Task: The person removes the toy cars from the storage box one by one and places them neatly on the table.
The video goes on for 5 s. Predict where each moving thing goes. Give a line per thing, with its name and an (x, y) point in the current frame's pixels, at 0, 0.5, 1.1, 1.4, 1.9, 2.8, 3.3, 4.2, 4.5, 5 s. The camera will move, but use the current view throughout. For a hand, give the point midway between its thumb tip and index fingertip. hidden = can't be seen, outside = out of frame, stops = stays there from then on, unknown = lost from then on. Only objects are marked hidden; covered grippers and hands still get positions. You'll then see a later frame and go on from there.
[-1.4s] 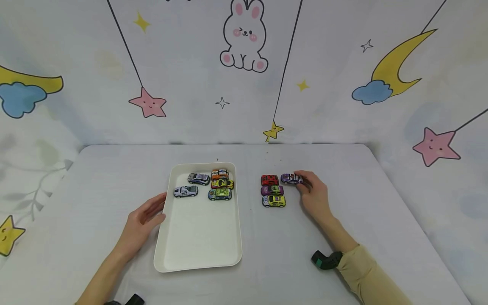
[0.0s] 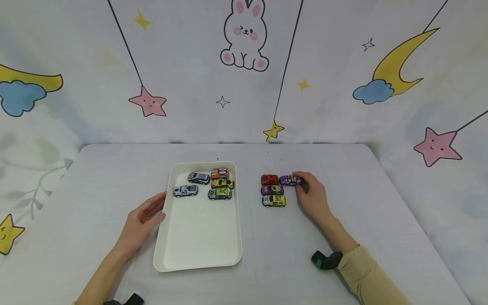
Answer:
right hand: (297, 181) (297, 181) (298, 181) (298, 181) (294, 175) (222, 194) (222, 195) (221, 199) stops

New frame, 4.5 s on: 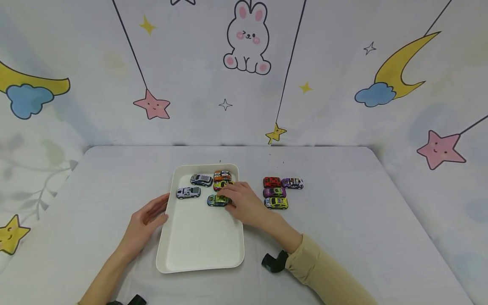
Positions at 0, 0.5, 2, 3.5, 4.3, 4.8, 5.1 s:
green and blue toy car: (219, 201) (219, 202) (216, 202) (289, 191) (297, 193) stops
right hand: (222, 202) (221, 202) (221, 202) (297, 192) (306, 193) stops

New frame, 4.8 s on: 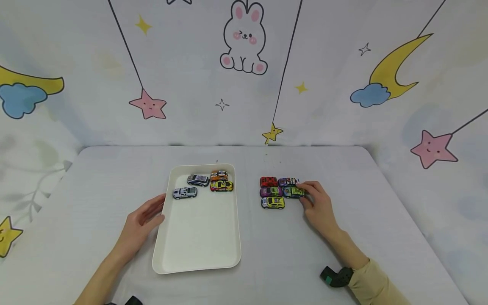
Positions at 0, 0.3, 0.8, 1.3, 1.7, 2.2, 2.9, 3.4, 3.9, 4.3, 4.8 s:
right hand: (301, 193) (302, 193) (302, 193) (303, 192) (303, 193) (304, 192) (264, 189) (223, 191) stops

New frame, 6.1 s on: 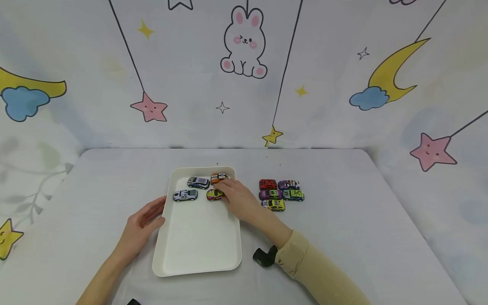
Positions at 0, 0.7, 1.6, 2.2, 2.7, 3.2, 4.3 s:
yellow and red toy car: (217, 195) (218, 196) (266, 196) (287, 200) (295, 203) stops
right hand: (218, 193) (221, 196) (270, 198) (292, 201) (300, 203) stops

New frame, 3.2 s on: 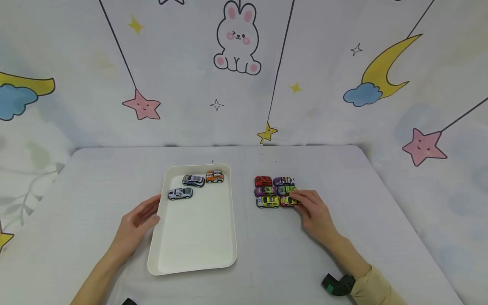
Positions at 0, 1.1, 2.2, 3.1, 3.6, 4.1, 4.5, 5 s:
right hand: (295, 201) (294, 202) (254, 196) (214, 180) stops

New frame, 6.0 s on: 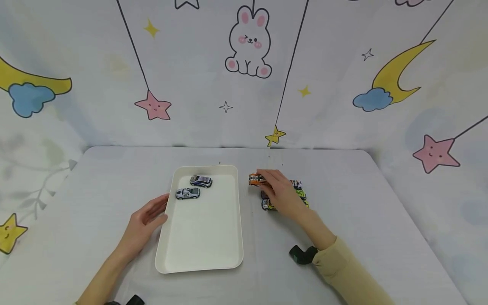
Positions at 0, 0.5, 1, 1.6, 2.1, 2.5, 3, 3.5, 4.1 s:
orange and white toy car: (258, 180) (291, 178) (310, 180) (311, 185) stops
right hand: (259, 180) (294, 181) (313, 182) (316, 185) (316, 185) (317, 184) (310, 182) (253, 187) (193, 188)

